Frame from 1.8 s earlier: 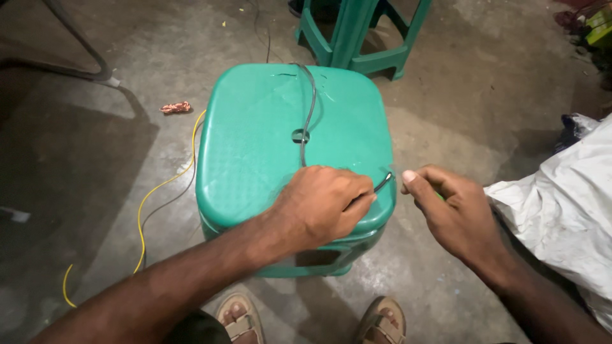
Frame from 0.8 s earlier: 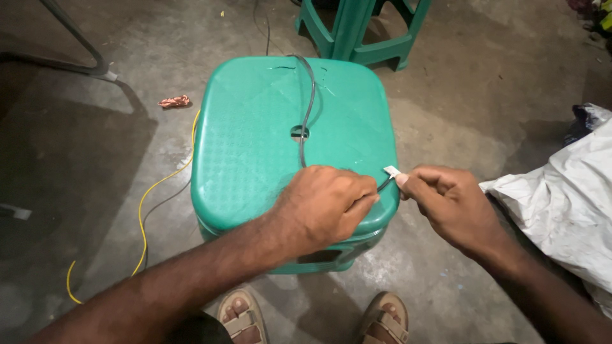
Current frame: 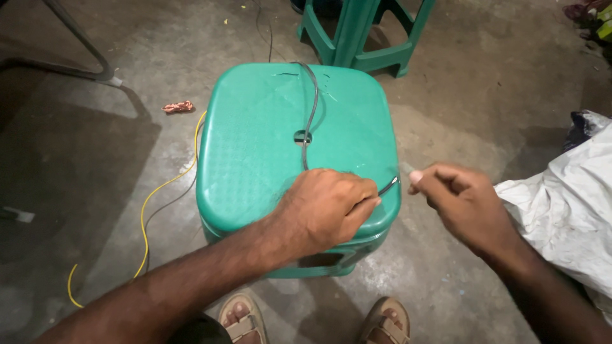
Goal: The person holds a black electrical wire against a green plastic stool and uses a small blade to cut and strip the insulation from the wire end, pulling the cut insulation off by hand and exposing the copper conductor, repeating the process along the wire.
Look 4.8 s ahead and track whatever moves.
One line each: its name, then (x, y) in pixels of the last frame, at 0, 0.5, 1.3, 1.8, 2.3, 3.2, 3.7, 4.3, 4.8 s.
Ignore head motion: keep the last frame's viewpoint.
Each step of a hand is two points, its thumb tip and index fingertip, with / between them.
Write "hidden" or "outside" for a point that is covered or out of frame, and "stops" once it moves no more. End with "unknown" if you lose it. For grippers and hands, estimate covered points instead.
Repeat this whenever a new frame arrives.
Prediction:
black electrical wire: (305, 141) (309, 138) (307, 135) (304, 130) (301, 129) (288, 129) (289, 128) (290, 132) (298, 140)
small green-handled blade: (409, 170) (398, 176) (395, 172) (392, 169) (387, 167) (384, 174) (378, 174) (373, 173) (379, 179)
left hand: (375, 205)/(363, 205) (377, 200)/(364, 200) (374, 195)/(362, 196) (372, 192)/(360, 192) (368, 189)/(357, 189) (357, 189)/(346, 188) (358, 185)/(344, 186) (353, 190)/(342, 190) (359, 200)/(350, 198)
right hand: (418, 176)/(414, 193) (408, 183)/(404, 196) (405, 177)/(402, 198) (401, 174)/(402, 195) (394, 171)/(399, 194) (389, 188)/(395, 182) (406, 199)/(391, 177) (400, 199)/(386, 174) (406, 205)/(392, 182)

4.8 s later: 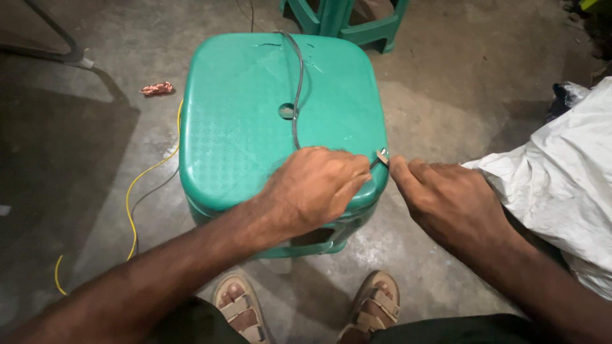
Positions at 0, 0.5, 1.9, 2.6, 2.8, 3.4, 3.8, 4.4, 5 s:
black electrical wire: (295, 117) (295, 120) (302, 98) (295, 92) (295, 93) (292, 110) (295, 146) (310, 153) (321, 156)
small green-handled blade: (384, 159) (406, 149) (393, 132) (378, 124) (377, 126) (381, 144) (445, 171) (425, 200) (420, 193)
left hand: (365, 182)/(354, 181) (368, 186)/(356, 185) (367, 152)/(356, 153) (357, 145)/(346, 146) (356, 147)/(345, 147) (361, 168)/(348, 167) (383, 217)/(367, 217) (403, 225)/(384, 223) (406, 229)/(392, 226)
right hand: (415, 186)/(399, 162) (406, 163)/(407, 163) (403, 140)/(396, 133) (388, 134)/(381, 124) (388, 138)/(380, 126) (392, 159)/(386, 145) (451, 192)/(456, 161) (453, 225)/(439, 202) (458, 236)/(439, 197)

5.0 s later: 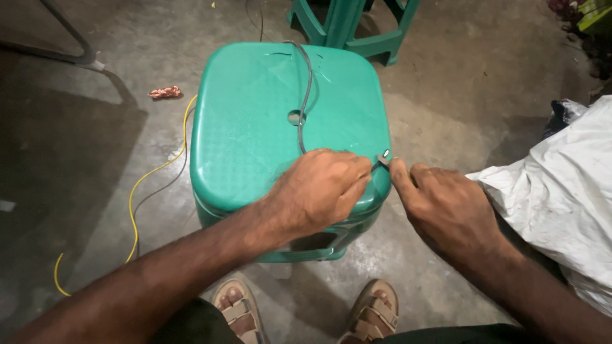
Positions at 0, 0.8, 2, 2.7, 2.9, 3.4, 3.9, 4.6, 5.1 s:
black electrical wire: (301, 122) (303, 129) (308, 108) (311, 99) (311, 100) (309, 100) (313, 103) (313, 108) (310, 118)
small green-handled blade: (384, 161) (390, 169) (399, 147) (390, 137) (389, 136) (388, 137) (388, 144) (388, 150) (393, 163)
left hand: (367, 182)/(357, 181) (369, 190)/(355, 190) (365, 166)/(363, 163) (355, 167)/(359, 160) (356, 166)/(360, 160) (354, 170)/(358, 161) (358, 175)/(355, 172) (362, 184)/(359, 178) (357, 200)/(362, 189)
right hand: (415, 196)/(399, 163) (400, 186)/(400, 167) (403, 157)/(402, 141) (399, 148)/(396, 136) (400, 148)/(396, 134) (398, 147)/(393, 139) (401, 151)/(395, 146) (401, 157)/(396, 154) (403, 173)/(395, 166)

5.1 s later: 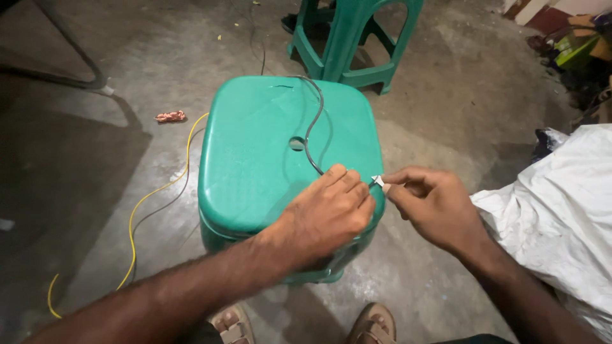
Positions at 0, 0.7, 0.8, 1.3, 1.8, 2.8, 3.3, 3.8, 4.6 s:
black electrical wire: (306, 141) (304, 151) (308, 150) (314, 148) (325, 153) (319, 150) (323, 139) (322, 143) (328, 151)
small green-handled blade: (381, 182) (401, 193) (397, 198) (380, 190) (387, 197) (394, 187) (386, 175) (384, 180) (409, 179)
left hand: (348, 214)/(351, 204) (354, 216)/(359, 209) (355, 222)/(362, 211) (359, 226)/(363, 207) (365, 239)/(373, 216) (354, 228)/(363, 217) (361, 212)/(360, 206) (363, 214)/(362, 207) (371, 226)/(372, 216)
right hand: (389, 190)/(382, 184) (398, 202)/(401, 189) (392, 206)/(395, 192) (404, 217)/(388, 190) (409, 220)/(401, 193) (399, 196)/(397, 184) (393, 182)/(389, 174) (394, 190)/(390, 178) (417, 187)/(406, 171)

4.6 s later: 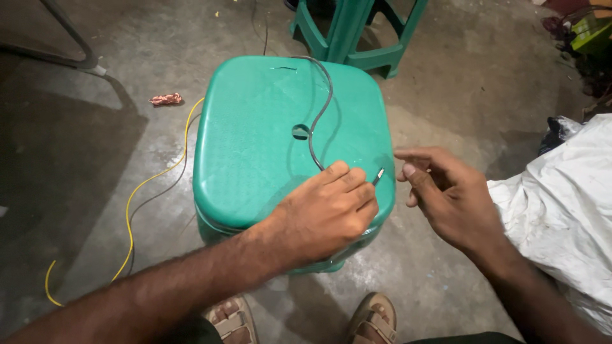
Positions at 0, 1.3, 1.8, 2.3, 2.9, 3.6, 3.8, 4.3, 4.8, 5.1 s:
black electrical wire: (311, 132) (314, 112) (329, 105) (330, 106) (319, 104) (307, 115) (305, 115) (307, 119) (312, 123) (321, 124)
small green-handled blade: (402, 165) (422, 166) (438, 148) (421, 155) (389, 150) (370, 156) (368, 157) (389, 155) (402, 153) (405, 156)
left hand: (356, 216)/(358, 205) (375, 159)/(353, 171) (387, 161)/(394, 152) (389, 156)/(376, 157) (379, 157)/(368, 155) (359, 175)/(355, 168) (359, 174)/(350, 174) (352, 186)/(341, 184) (364, 184)/(356, 179) (359, 192)/(365, 186)
right hand: (409, 174)/(399, 156) (416, 170)/(418, 163) (432, 153)/(437, 136) (416, 159)/(422, 148) (398, 168)/(396, 145) (390, 177)/(379, 148) (393, 182)/(383, 155) (395, 165)/(399, 164) (396, 167)/(388, 165) (397, 169)/(390, 176)

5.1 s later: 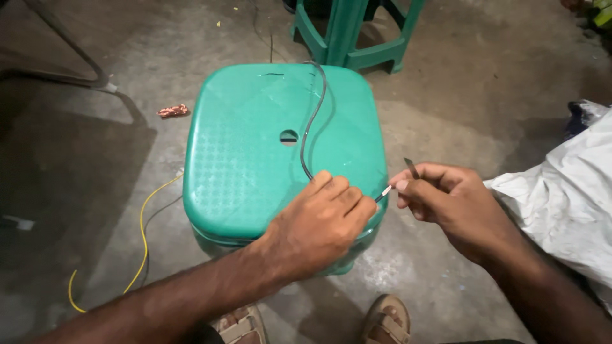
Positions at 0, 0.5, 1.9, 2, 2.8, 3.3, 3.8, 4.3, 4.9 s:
black electrical wire: (304, 140) (306, 138) (298, 134) (303, 132) (308, 128) (307, 127) (306, 127) (307, 125) (296, 124)
small green-handled blade: (412, 170) (421, 167) (441, 205) (442, 208) (393, 177) (387, 173) (386, 170) (383, 165) (398, 139)
left hand: (355, 221)/(361, 213) (357, 217)/(358, 213) (378, 187)/(360, 192) (384, 180)/(365, 189) (382, 177)/(363, 187) (380, 176)/(362, 186) (377, 177)/(359, 186) (376, 173)/(358, 182) (362, 171)/(345, 176)
right hand: (403, 187)/(395, 195) (400, 187)/(392, 188) (411, 187)/(415, 179) (409, 192)/(411, 184) (399, 190)/(397, 177) (397, 185)/(390, 179) (395, 182)/(388, 177) (394, 175)/(387, 169) (399, 150)/(403, 140)

